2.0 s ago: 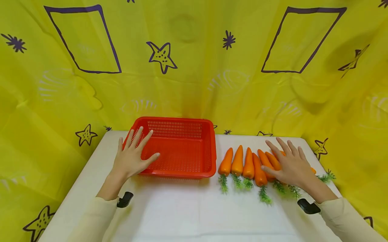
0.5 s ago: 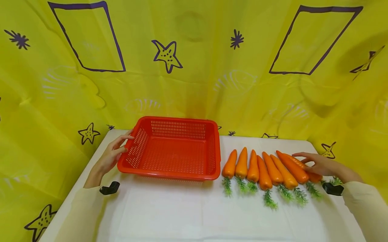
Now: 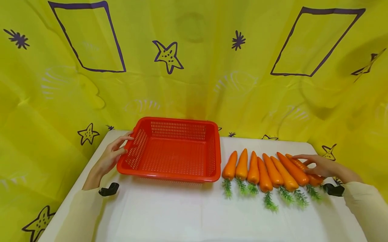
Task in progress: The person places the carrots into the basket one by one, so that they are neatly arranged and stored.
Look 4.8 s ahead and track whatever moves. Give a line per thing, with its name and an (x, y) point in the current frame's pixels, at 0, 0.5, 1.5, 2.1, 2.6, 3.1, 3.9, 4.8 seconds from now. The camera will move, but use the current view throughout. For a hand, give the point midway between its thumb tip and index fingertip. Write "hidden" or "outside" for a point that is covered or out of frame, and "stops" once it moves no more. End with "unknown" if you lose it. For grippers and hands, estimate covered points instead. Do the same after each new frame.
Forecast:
orange toy carrot with green leaves: (307, 171) (302, 161) (290, 143) (243, 133) (196, 136) (163, 149) (147, 155) (148, 153)

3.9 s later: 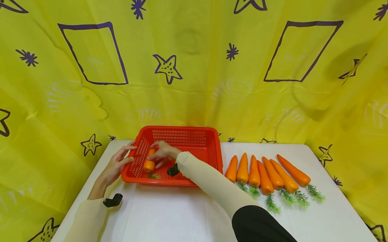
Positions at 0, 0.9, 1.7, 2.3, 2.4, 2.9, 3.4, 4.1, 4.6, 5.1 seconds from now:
orange toy carrot with green leaves: (295, 172) (295, 172) (295, 172) (295, 172) (295, 172) (295, 172) (295, 172) (294, 171) (295, 169) (295, 154)
right hand: (151, 154) (164, 148) (231, 142) (278, 144) (283, 145) (292, 156) (293, 166) (291, 167) (292, 164) (293, 150)

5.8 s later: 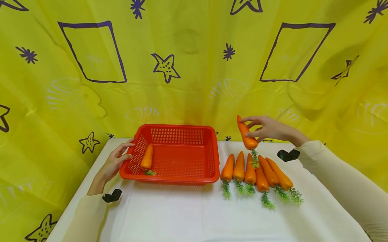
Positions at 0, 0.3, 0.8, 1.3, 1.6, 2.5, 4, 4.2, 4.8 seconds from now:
orange toy carrot with green leaves: (247, 134) (218, 132) (177, 142) (161, 156) (158, 159) (157, 160) (158, 156) stops
right hand: (246, 129) (216, 127) (175, 137) (159, 151) (156, 153) (155, 155) (210, 139) (228, 137) (264, 139)

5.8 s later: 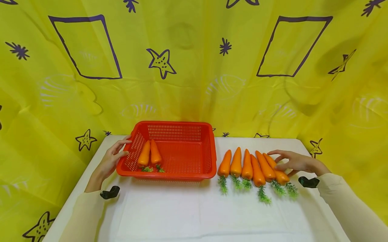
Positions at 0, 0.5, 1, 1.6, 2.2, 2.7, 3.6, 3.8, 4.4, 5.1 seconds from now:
orange toy carrot with green leaves: (277, 170) (277, 170) (277, 171) (284, 162) (271, 142) (227, 131) (172, 150) (168, 154) (164, 158) (165, 157)
right hand: (275, 161) (274, 164) (274, 164) (279, 156) (268, 136) (224, 124) (170, 142) (165, 147) (161, 151) (163, 150)

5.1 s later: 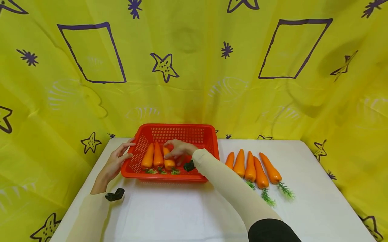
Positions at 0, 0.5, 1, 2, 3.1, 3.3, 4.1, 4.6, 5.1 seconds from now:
orange toy carrot with green leaves: (271, 169) (271, 169) (271, 169) (271, 169) (271, 169) (271, 169) (272, 170) (273, 168) (280, 151)
right hand: (166, 152) (178, 146) (214, 139) (272, 148) (268, 163) (267, 163) (267, 164) (270, 161) (277, 145)

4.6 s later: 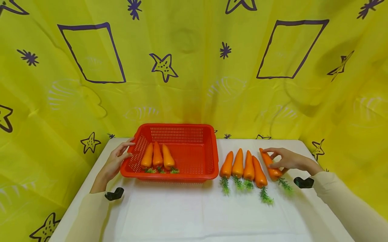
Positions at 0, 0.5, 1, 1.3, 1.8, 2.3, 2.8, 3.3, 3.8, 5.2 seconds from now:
orange toy carrot with green leaves: (271, 165) (277, 148) (271, 141) (260, 134) (224, 128) (194, 137) (181, 147) (177, 155) stops
right hand: (268, 160) (275, 144) (270, 136) (259, 130) (223, 124) (192, 132) (179, 142) (174, 150) (173, 152) (176, 148)

